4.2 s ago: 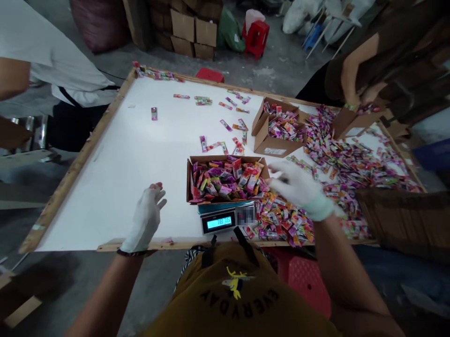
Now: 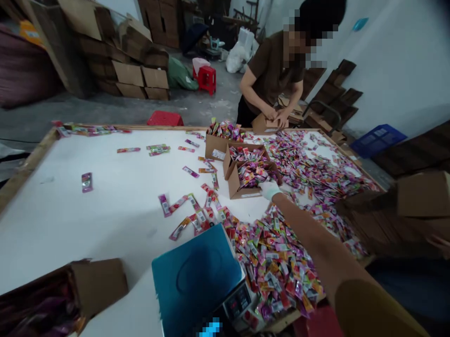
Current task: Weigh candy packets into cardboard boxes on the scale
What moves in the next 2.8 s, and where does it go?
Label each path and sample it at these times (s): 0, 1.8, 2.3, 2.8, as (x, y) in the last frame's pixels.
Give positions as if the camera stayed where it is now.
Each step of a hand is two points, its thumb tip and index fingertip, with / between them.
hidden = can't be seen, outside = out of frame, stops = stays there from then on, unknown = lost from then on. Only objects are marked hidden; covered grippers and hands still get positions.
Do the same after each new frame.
cardboard box of candy: (251, 178) (197, 297) (201, 296) (201, 296)
handful of candy packets: hidden (193, 269) (229, 258) (297, 275)
right hand: (253, 186)/(254, 179) (206, 307)/(190, 263) (218, 292)/(213, 253) (301, 275)/(294, 233)

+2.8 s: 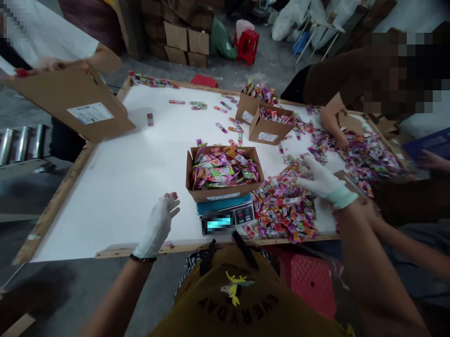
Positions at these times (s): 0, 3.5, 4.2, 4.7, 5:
left hand: (168, 195)/(173, 196) (170, 184)/(173, 186) (160, 203)/(161, 204) (177, 212)/(174, 213) (179, 208)/(178, 209)
right hand: (291, 178)/(294, 159) (265, 162)/(258, 158) (266, 173)/(262, 168) unknown

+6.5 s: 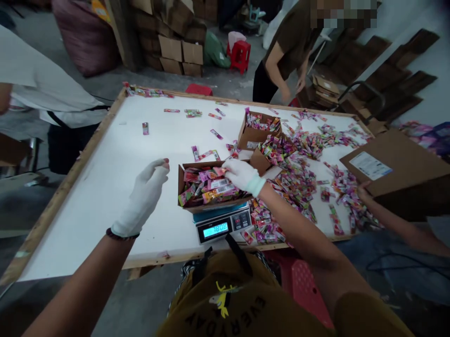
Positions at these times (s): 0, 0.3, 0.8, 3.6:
cardboard box of candy: (271, 156) (271, 156) (271, 156) (218, 179)
red candy packet: (219, 171) (290, 166) (241, 164) hidden
left hand: (168, 166)/(170, 163) (144, 184)/(146, 184) (162, 171)/(165, 167) unknown
right hand: (224, 172)/(221, 173) (283, 168)/(284, 169) (233, 168)/(236, 163) (242, 180)/(239, 176)

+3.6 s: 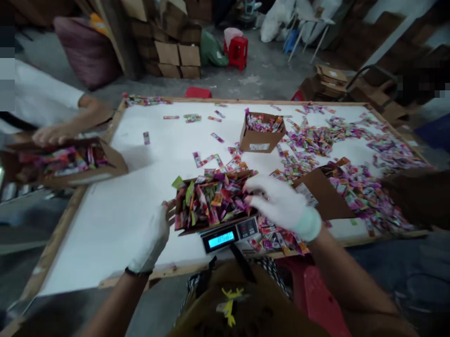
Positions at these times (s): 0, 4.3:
right hand: (242, 199)/(239, 193) (276, 210)/(272, 203)

